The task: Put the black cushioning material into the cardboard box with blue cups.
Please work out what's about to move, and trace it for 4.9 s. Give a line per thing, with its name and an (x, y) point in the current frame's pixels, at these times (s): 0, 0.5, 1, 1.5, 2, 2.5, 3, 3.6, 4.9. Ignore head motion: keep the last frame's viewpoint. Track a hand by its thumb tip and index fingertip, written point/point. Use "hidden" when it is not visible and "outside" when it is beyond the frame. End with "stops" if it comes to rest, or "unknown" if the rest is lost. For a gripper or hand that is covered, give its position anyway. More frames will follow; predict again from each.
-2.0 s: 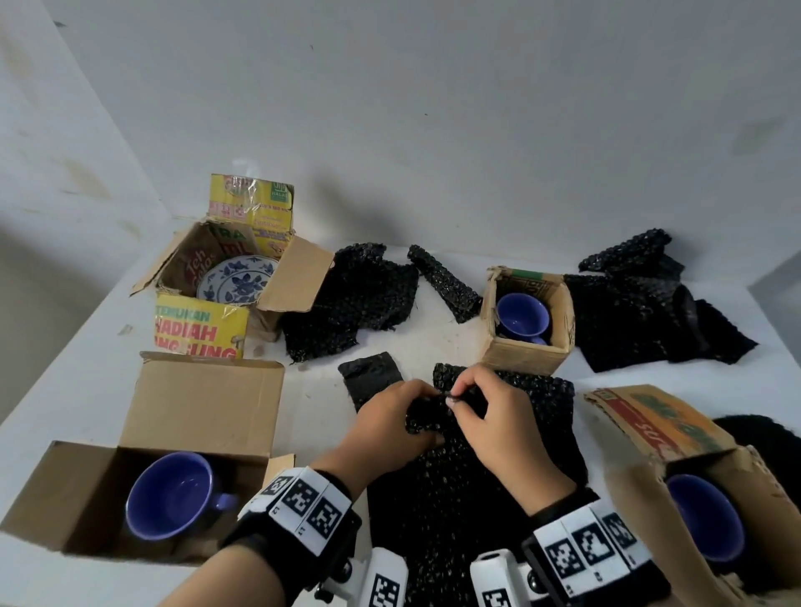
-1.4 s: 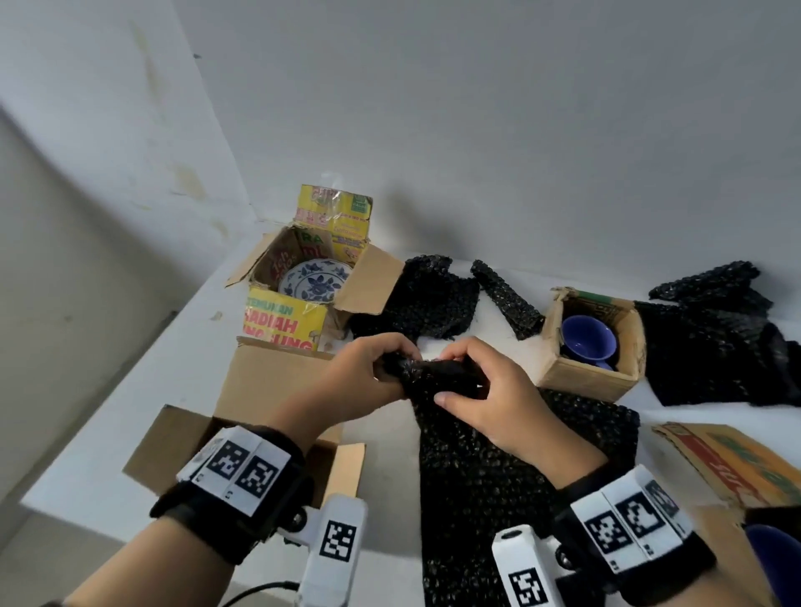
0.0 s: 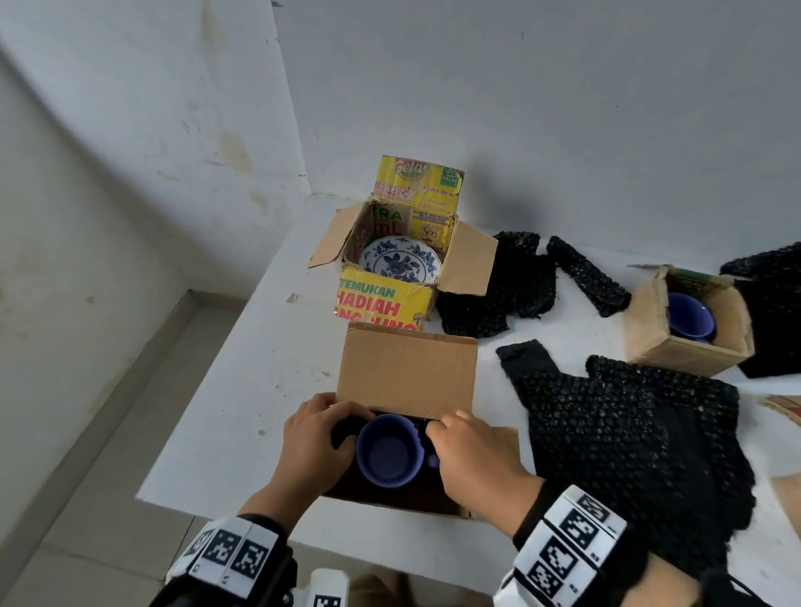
black bubble wrap sheet: (607, 451) (607, 451) (607, 451) (607, 451) (607, 451) (607, 451) (607, 451) (644, 425) (402, 462)
left hand: (357, 437)/(373, 416) (356, 437)/(370, 423) (352, 443)/(363, 403) (346, 409)/(353, 400) (319, 396)/(327, 380) (609, 467)/(602, 415) (599, 526)/(586, 448) (607, 402)/(626, 383) (349, 430)/(378, 395)
right hand: (440, 446)/(429, 436) (434, 451)/(426, 448) (437, 479)/(415, 409) (426, 478)/(427, 409) (427, 471)/(417, 428) (606, 451)/(586, 430) (616, 502)/(601, 454) (654, 437)/(662, 399) (440, 456)/(406, 441)

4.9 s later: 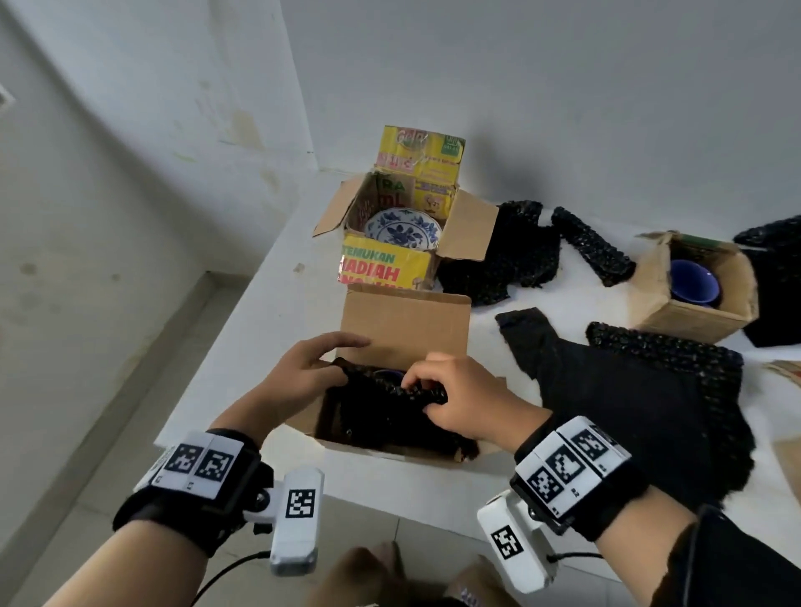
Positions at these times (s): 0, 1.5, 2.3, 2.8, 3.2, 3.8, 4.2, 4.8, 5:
black bubble wrap sheet: (394, 409) (379, 444) (379, 444) (378, 443) (370, 440) (375, 441) (386, 448) hidden hidden
left hand: (344, 376)/(372, 348) (334, 355)/(342, 338) (338, 358)/(337, 340) (327, 372)/(339, 346) unknown
right hand: (431, 405)/(399, 391) (390, 444)/(389, 441) (392, 437)/(409, 463) (400, 426)/(421, 448) (384, 430)/(418, 471) (397, 427)/(422, 461) (428, 394)/(425, 429) (640, 427)/(638, 387) (629, 472)/(635, 397)

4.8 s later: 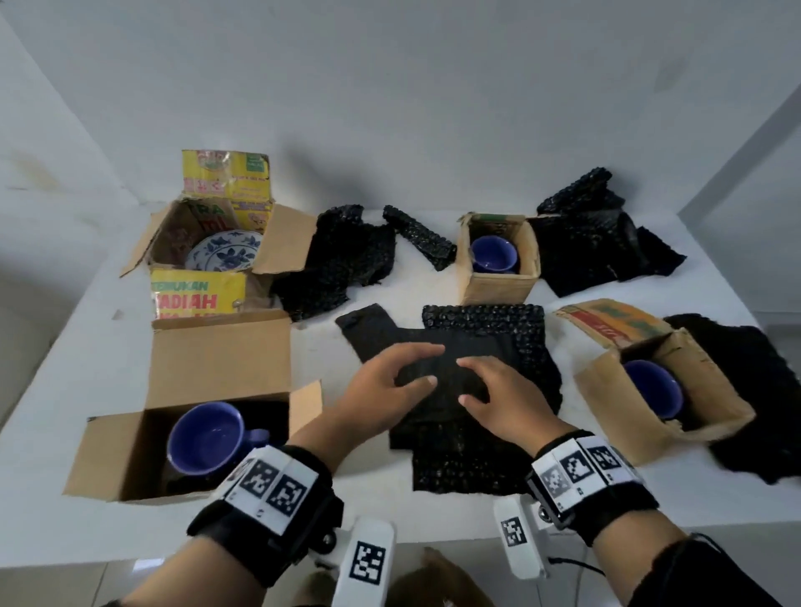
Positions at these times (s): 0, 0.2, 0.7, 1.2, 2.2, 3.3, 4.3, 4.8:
smooth-backed black cushioning sheet: (451, 375) (451, 375) (457, 360) (460, 338) (440, 314) (239, 354) (155, 449) (156, 459)
left hand: (436, 379)/(444, 348) (454, 409)/(456, 367) (444, 376)/(450, 355) (438, 336)/(443, 327) (419, 294)/(428, 282) (201, 365)/(201, 341) (108, 434)/(130, 421) (101, 433)/(155, 410)
right hand: (458, 392)/(455, 356) (464, 434)/(464, 365) (471, 364)/(463, 352) (479, 333)/(487, 332) (453, 340)/(460, 255) (298, 352)/(268, 346) (155, 463)/(172, 429) (145, 473)/(186, 469)

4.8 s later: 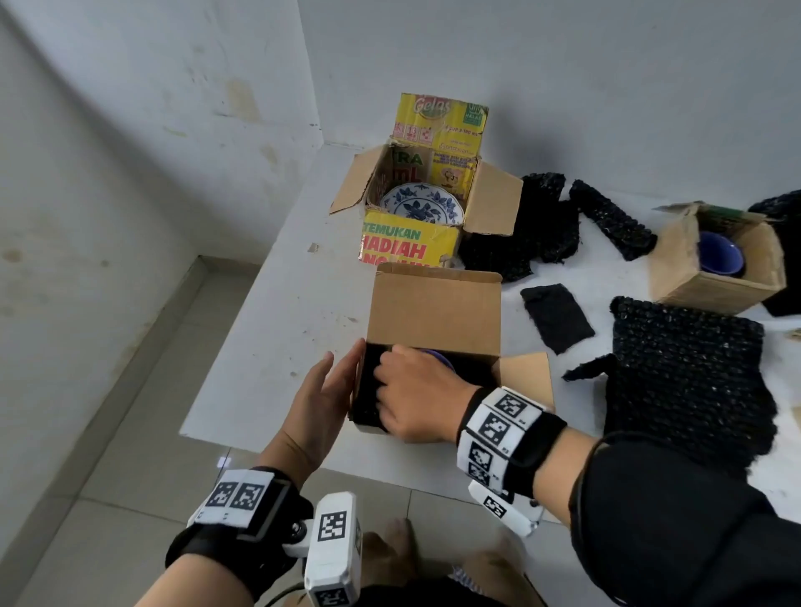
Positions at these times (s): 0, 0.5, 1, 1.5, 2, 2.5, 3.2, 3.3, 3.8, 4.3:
small smooth black cushioning scrap: (557, 317) (557, 317) (557, 317) (557, 317) (557, 317) (557, 317) (563, 313) (565, 311) (600, 245) (446, 327)
left hand: (336, 357)/(370, 346) (342, 364)/(370, 346) (351, 363)/(368, 348) (339, 372)/(346, 347) (360, 346)/(389, 347) (533, 295)/(547, 273) (573, 328)/(556, 300) (572, 340)/(557, 305) (598, 245)/(589, 237) (426, 326)/(435, 318)
right hand: (372, 403)/(394, 407) (377, 422)/(389, 414) (372, 404)/(390, 397) (376, 413)/(388, 415) (362, 400)/(378, 411) (578, 295)/(561, 288) (585, 327)/(564, 316) (592, 319)/(576, 319) (615, 248)/(616, 226) (481, 307)/(456, 310)

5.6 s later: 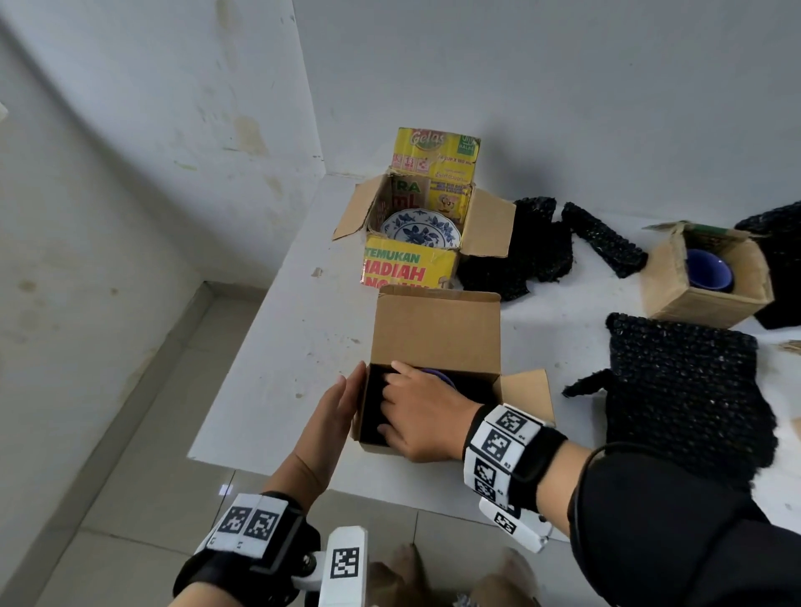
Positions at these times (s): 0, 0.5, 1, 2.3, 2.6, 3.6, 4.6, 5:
narrow black bubble wrap strip: (588, 384) (588, 384) (588, 384) (588, 384) (588, 384) (608, 400) (549, 334) (487, 386)
right hand: (377, 424)/(397, 411) (383, 430)/(385, 399) (402, 419)/(397, 415) (363, 421)/(372, 388) (383, 420)/(382, 405) (616, 412)/(619, 408) (560, 331)/(557, 320) (489, 398)/(489, 392)

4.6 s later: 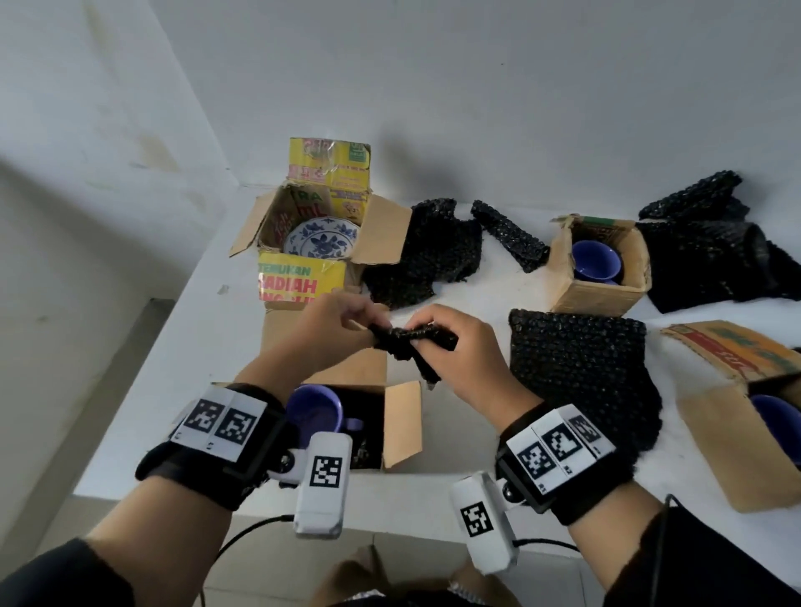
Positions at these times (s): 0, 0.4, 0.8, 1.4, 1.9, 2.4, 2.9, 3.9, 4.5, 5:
narrow black bubble wrap strip: (411, 343) (367, 397) hidden hidden hidden hidden hidden hidden hidden hidden
left hand: (379, 336)/(389, 325) (274, 371)/(289, 353) (242, 389)/(268, 372) (241, 397)/(266, 377) (241, 401)/(262, 378) (229, 396)/(264, 379) (223, 400)/(261, 381) (221, 371)/(252, 365) (529, 382)/(534, 335) (549, 399)/(509, 349)
right hand: (419, 339)/(408, 330) (368, 409)/(366, 403) (357, 414)/(371, 418) (305, 426)/(342, 395) (299, 432)/(335, 367) (259, 423)/(274, 373) (229, 461)/(274, 431) (260, 432)/(285, 437) (548, 415)/(552, 382) (585, 436)/(601, 401)

